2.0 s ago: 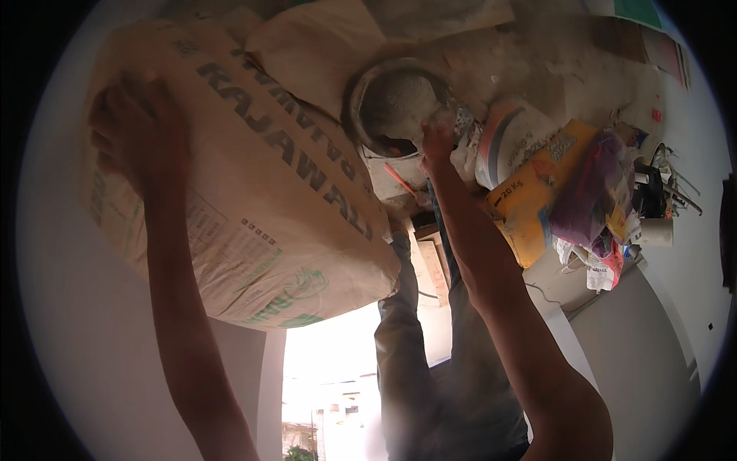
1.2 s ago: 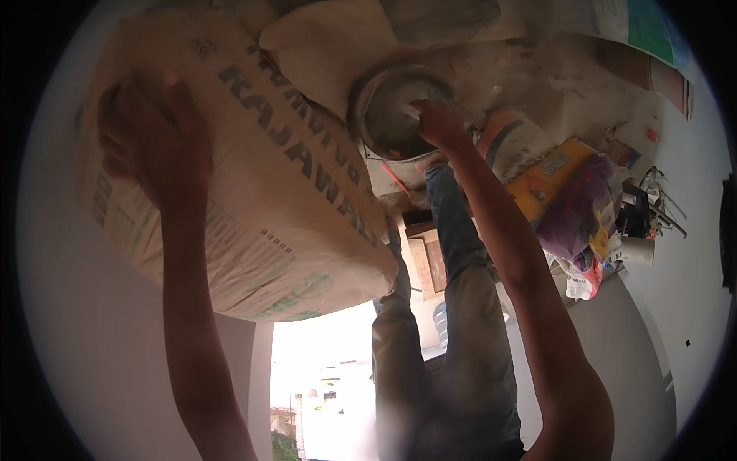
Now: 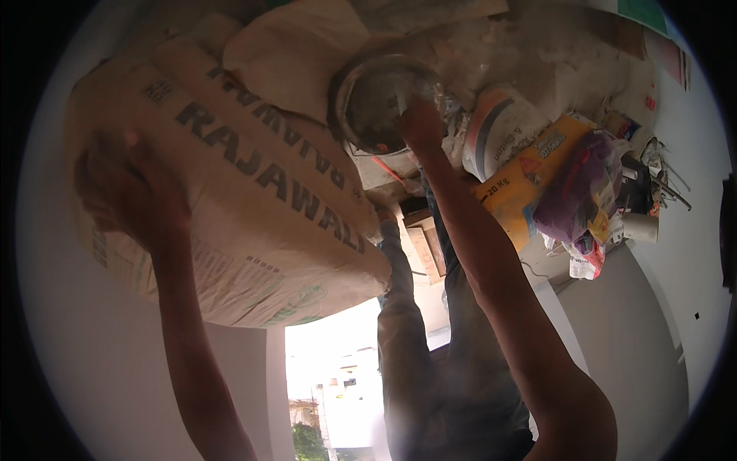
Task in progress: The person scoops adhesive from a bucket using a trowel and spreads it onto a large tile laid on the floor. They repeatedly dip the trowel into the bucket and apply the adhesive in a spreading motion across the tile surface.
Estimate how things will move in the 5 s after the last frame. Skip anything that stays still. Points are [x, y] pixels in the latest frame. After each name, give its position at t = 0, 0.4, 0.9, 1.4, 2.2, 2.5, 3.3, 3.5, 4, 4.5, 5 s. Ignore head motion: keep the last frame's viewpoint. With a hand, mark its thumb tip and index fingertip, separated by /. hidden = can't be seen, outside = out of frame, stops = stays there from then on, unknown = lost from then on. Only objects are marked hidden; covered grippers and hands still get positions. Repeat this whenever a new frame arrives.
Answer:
mortar bucket with wire handle: [389, 104] [389, 104] [389, 104] [389, 104] [389, 104] [389, 104] [389, 104] [389, 104] [389, 104] [430, 118] [544, 438]
flat scraper trowel: [401, 101] [396, 102] [408, 102] [408, 104] [417, 112] [420, 100] [364, 136] [362, 133] [412, 101] [508, 102] hidden
right hand: [408, 109]/[406, 91] [391, 122]/[383, 112] [406, 126]/[396, 114] [414, 125]/[401, 111] [445, 126]/[429, 112] [441, 121]/[430, 113] [385, 145]/[379, 157] [386, 143]/[380, 144] [450, 119]/[436, 110] [531, 132]/[511, 122] unknown

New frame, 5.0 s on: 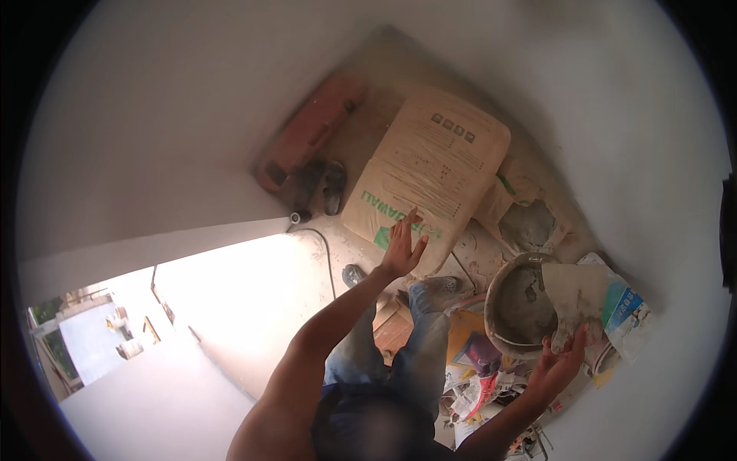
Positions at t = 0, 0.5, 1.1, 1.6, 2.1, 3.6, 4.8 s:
mortar bucket with wire handle: [527, 304] [363, 308] [210, 338] [181, 298] [181, 242] [150, 250] [130, 264]
flat scraper trowel: [575, 300] [348, 286] [167, 343] [140, 309] [142, 246] [130, 246] [116, 262]
left hand: [423, 239]/[412, 212] [263, 365]/[267, 363] [323, 375]/[328, 370] [244, 419]/[258, 412] [167, 432]/[176, 422] [107, 352]/[110, 347] [147, 326]/[149, 324]
right hand: [583, 336]/[580, 323] [373, 328]/[385, 300] [166, 339]/[174, 343] [135, 304]/[142, 304] [139, 237]/[139, 244] [127, 244]/[131, 245] [114, 258]/[115, 261]

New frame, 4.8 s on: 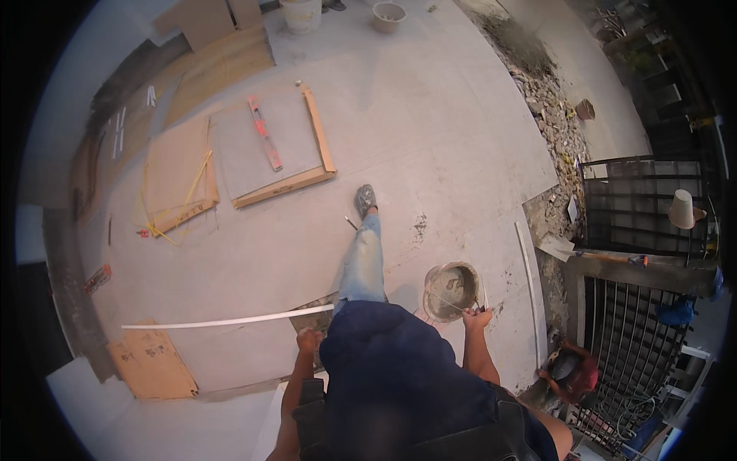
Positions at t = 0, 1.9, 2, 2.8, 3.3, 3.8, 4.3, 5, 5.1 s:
mortar bucket with wire handle: [450, 290] outside outside [141, 66] [131, 126] [137, 162] stops
flat scraper trowel: [481, 300] outside outside [123, 71] [120, 131] [127, 164] [121, 169] [135, 172] [131, 171]
left hand: [313, 328]/[316, 328] [262, 69]/[265, 71] [233, 68]/[237, 70] [268, 15]/[269, 16] [188, 78]/[190, 82] [170, 108]/[169, 114] [172, 112]/[175, 119] [178, 135]/[181, 142] [189, 138]/[193, 144]
right hand: [489, 309]/[483, 310] outside outside [120, 66]/[123, 64] [117, 130]/[119, 127] [122, 162]/[124, 158] [117, 170]/[118, 164] [136, 165]/[134, 166] [134, 164]/[133, 166]

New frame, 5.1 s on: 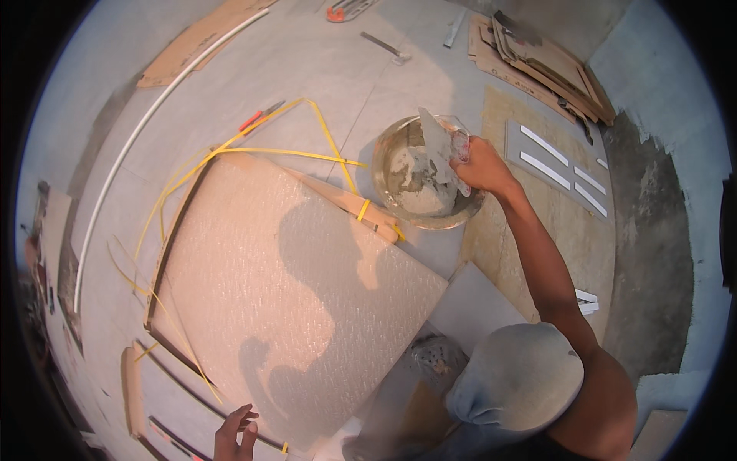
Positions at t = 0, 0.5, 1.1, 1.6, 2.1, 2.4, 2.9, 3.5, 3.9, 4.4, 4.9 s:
flat scraper trowel: [443, 150] [424, 171] [447, 142] [427, 164] [426, 158] [425, 149] [421, 151] [430, 150] [439, 154] [440, 147] [444, 151]
left hand: [255, 425]/[252, 409] [273, 421]/[261, 417] [275, 414]/[260, 415] stops
right hand: [453, 169]/[456, 162] [445, 179]/[449, 168] [456, 162]/[462, 150] [446, 171]/[452, 153] [438, 165]/[444, 146] [436, 161]/[443, 143] [445, 173]/[451, 156] [451, 163]/[455, 152] [452, 168]/[456, 157] [454, 165]/[458, 153] [453, 161]/[458, 147]

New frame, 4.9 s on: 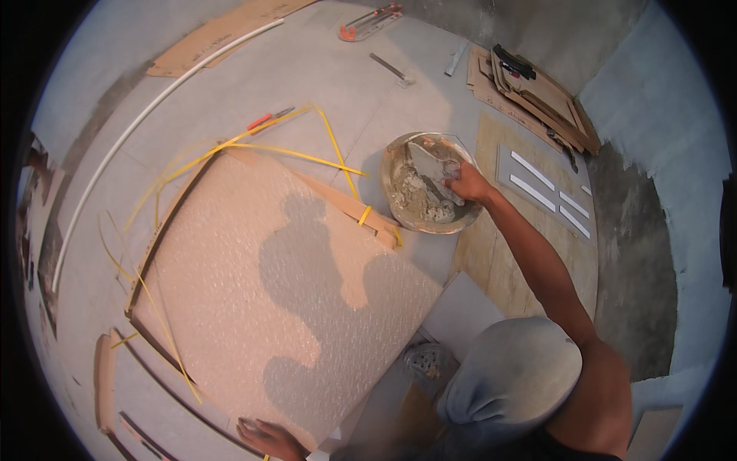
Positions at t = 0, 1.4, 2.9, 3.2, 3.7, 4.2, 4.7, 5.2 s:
flat scraper trowel: [433, 168] [423, 172] [433, 179] [425, 182] [422, 182] [444, 172] [350, 193] [269, 261]
right hand: [442, 177]/[446, 165] [445, 186]/[444, 177] [442, 189]/[444, 178] [432, 191]/[430, 178] [425, 190]/[423, 179] [444, 173]/[438, 168] [357, 215]/[357, 194] [283, 272]/[283, 261]

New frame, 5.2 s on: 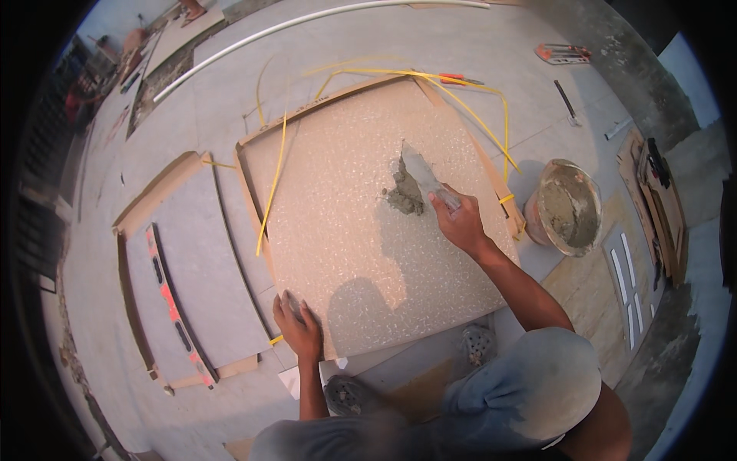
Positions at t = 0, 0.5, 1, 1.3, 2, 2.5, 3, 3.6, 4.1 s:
flat scraper trowel: [426, 180] [438, 196] [422, 280] [404, 273] [433, 293] [481, 280] [493, 236] [464, 258] [409, 256]
right hand: [434, 195]/[435, 188] [450, 217]/[445, 194] [438, 302]/[432, 277] [419, 299]/[417, 281] [427, 312]/[434, 314] [485, 301]/[500, 302] [500, 249]/[508, 244] [476, 282]/[479, 271] [428, 269]/[431, 266]

